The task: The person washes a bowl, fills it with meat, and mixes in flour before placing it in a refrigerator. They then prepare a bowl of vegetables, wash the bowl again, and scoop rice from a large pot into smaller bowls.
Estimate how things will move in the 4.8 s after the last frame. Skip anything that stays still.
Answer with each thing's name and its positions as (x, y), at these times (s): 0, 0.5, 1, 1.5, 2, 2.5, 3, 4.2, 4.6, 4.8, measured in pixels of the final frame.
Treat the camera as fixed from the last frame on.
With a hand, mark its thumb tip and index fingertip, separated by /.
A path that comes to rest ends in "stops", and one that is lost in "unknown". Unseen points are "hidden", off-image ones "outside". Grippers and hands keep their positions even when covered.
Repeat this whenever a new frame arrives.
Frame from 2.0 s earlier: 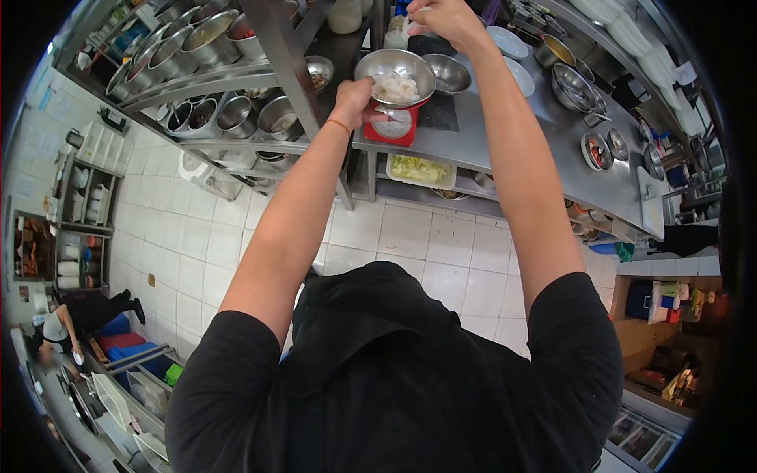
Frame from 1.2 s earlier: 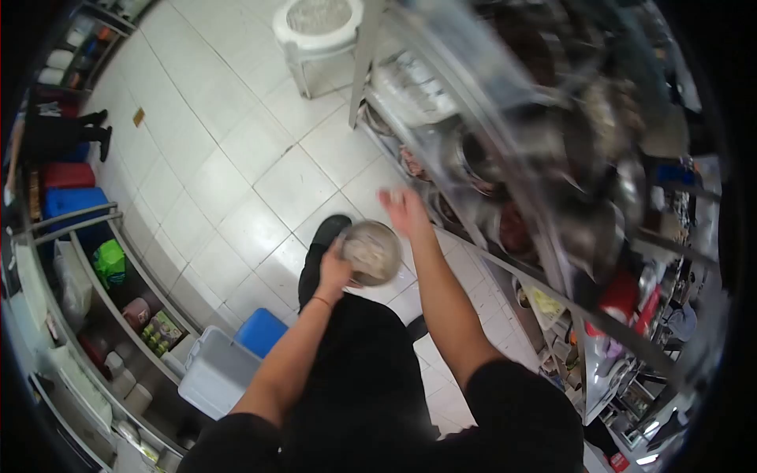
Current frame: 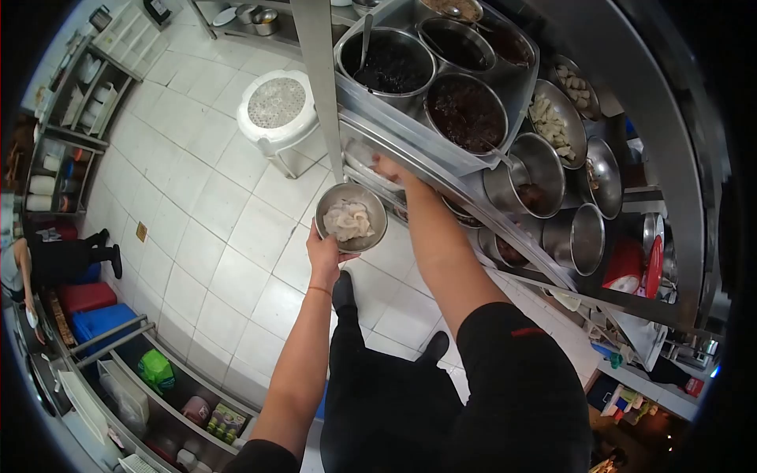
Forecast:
steel bowl of raw meat: (350, 218) (365, 221) (596, 342) (642, 303) (639, 303) (643, 304) (641, 304) (640, 301) stops
squeeze bottle of yellowish liquid: hidden hidden (680, 214) (685, 207) (689, 200) (640, 337) (638, 345) (651, 167) stops
white squeeze bottle: (649, 199) (649, 199) (649, 199) (649, 199) (649, 199) (649, 199) (649, 199) (665, 216) (695, 320) (652, 340)
left hand: (335, 235)/(328, 209) (346, 242)/(340, 211) (591, 343)/(597, 327) (671, 208)/(673, 194) (691, 212)/(697, 191) (657, 319)/(647, 317) (652, 333)/(643, 317) (660, 213)/(662, 188) (698, 313)/(695, 292) (658, 334)/(648, 329)
right hand: (375, 157)/(379, 149) (387, 196)/(381, 188) (583, 347)/(590, 325) (634, 308)/(641, 292) (637, 309)/(642, 290) (652, 297)/(650, 290) (647, 300)/(646, 291) (639, 303)/(642, 287) stops

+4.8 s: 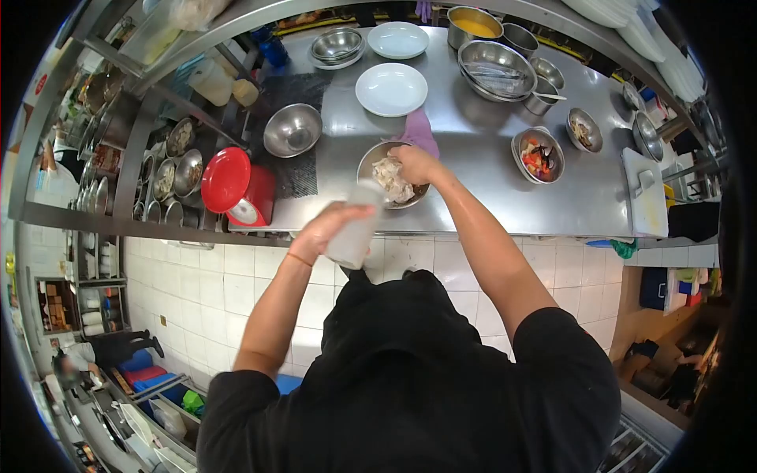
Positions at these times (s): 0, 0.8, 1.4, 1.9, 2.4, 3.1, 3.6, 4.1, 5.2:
steel bowl of raw meat: (393, 175) (397, 179) (394, 183) (396, 179) (405, 193) (435, 247) (431, 200) (411, 196) (393, 175)
white squeeze bottle: (356, 225) (329, 179) (251, 116) stops
left hand: (367, 207)/(367, 210) (333, 198)/(320, 159) (254, 108)/(236, 96) (373, 180)/(364, 177) (389, 211)/(380, 198) (416, 266)/(407, 249) (418, 224)/(409, 210) (391, 205)/(393, 195) (109, 198)/(113, 188)
right hand: (403, 171)/(391, 156) (387, 185)/(377, 177) (385, 188)/(375, 173) (402, 185)/(384, 157) (412, 207)/(391, 198) (439, 263)/(413, 244) (428, 195)/(420, 184) (404, 209)/(397, 198) (391, 174)/(391, 158)

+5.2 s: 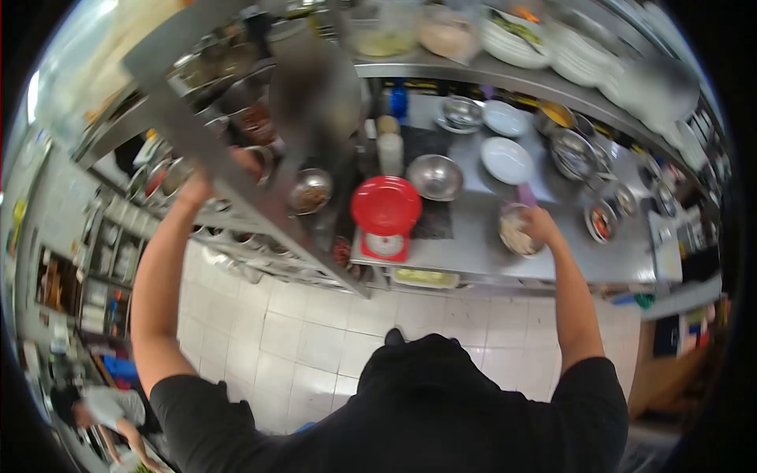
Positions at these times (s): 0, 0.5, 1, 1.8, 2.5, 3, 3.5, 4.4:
steel bowl of raw meat: (522, 229) (523, 231) (525, 230) (519, 230) (524, 236) (521, 246) (560, 269) (629, 342)
steel mixing bowl: (461, 112) (461, 112) (461, 112) (461, 112) (481, 163) (471, 221) stops
left hand: (245, 174)/(254, 165) (178, 176)/(183, 171) (518, 221)/(515, 215) (470, 135)/(470, 139) (459, 164)/(452, 162) (512, 245)/(497, 247) (552, 283)/(544, 270) (624, 350)/(622, 339)
right hand: (521, 228)/(521, 216) (529, 218)/(527, 211) (535, 213)/(530, 211) (519, 232)/(520, 230) (522, 237)/(518, 230) (517, 251)/(505, 241) (556, 289)/(541, 269) (626, 349)/(622, 335)

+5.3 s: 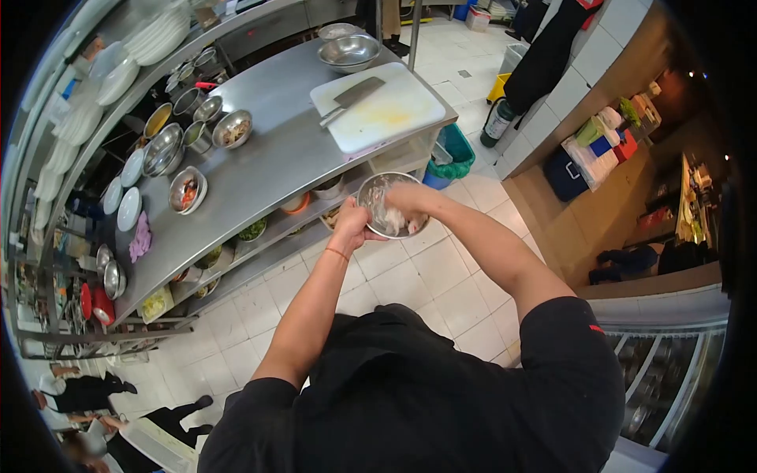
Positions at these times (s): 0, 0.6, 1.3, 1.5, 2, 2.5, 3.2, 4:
steel bowl of raw meat: (393, 206) (368, 118) (303, 81) (302, 84) (289, 76) (311, 57) hidden hidden
steel mixing bowl: (114, 279) (114, 279) (114, 279) (114, 279) (114, 279) (114, 284) (115, 291) outside
left hand: (370, 212)/(368, 196) (347, 118)/(348, 109) (294, 81)/(287, 81) (287, 86)/(283, 84) (282, 75)/(284, 76) (262, 144)/(263, 146) (120, 301)/(119, 308) outside
right hand: (400, 211)/(377, 197) (375, 125)/(364, 122) (301, 73)/(304, 76) (300, 95)/(289, 91) (292, 82)/(281, 84) (306, 52)/(308, 51) (203, 103)/(202, 102) outside

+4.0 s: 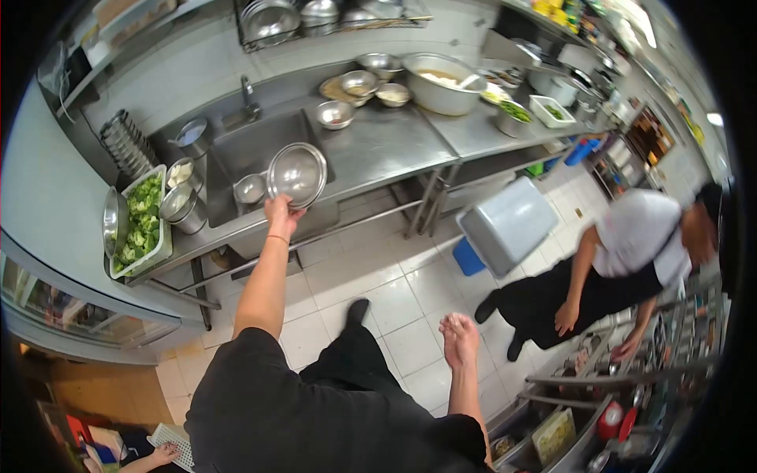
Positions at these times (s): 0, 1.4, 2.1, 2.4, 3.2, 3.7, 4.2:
steel mixing bowl: (297, 175) (226, 152) (220, 140) (240, 182) (225, 185) (317, 107) (425, 127)
left hand: (287, 193)/(280, 189) (220, 165)/(221, 162) (216, 159)/(215, 152) (227, 190)/(226, 184) (213, 196)/(212, 186) (304, 99)/(306, 97) (373, 120)/(370, 124)
right hand: (453, 312)/(452, 311) (265, 154)/(266, 155) (256, 136)/(257, 138) (256, 130)/(255, 134) (272, 150)/(266, 153) (319, 156)/(320, 158) (380, 156)/(377, 161)

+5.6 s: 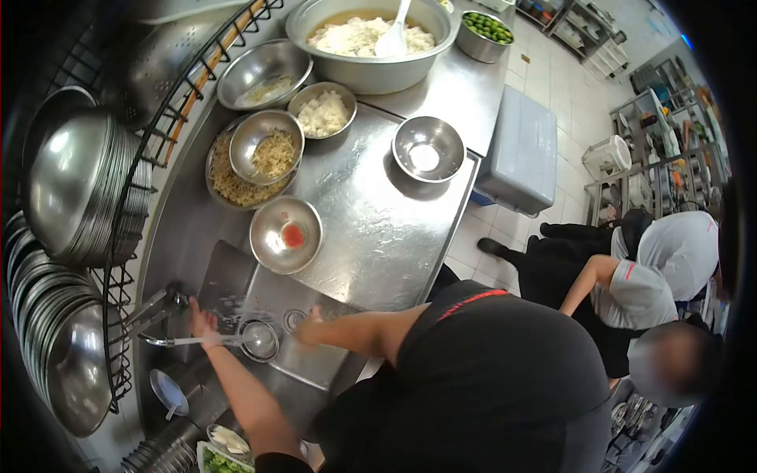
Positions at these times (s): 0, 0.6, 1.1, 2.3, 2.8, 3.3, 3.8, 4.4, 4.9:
steel mixing bowl: (428, 149) (428, 149) (428, 149) outside (371, 14) (363, 31) (341, 18) (366, 35) (353, 30)
white rice paddle: (395, 32) (395, 32) (396, 35) (402, 26) (401, 43) (378, 27) (384, 49) (380, 10) (402, 47)
left hand: (195, 299)/(196, 302) (197, 319)/(200, 303) (343, 229)/(339, 229) (361, 22)/outside (354, 26)/(346, 5) (361, 38)/(339, 37) (333, 29)/(323, 28) (345, 41)/(338, 36) (335, 36)/(329, 35)
right hand: (288, 337)/(285, 331) (380, 238)/(381, 238) (389, 18)/(389, 17) (412, 10)/(409, 12) (409, 31)/(413, 32) (385, 11)/(383, 13) (399, 38)/(401, 39) outside (420, 51)/(417, 53)

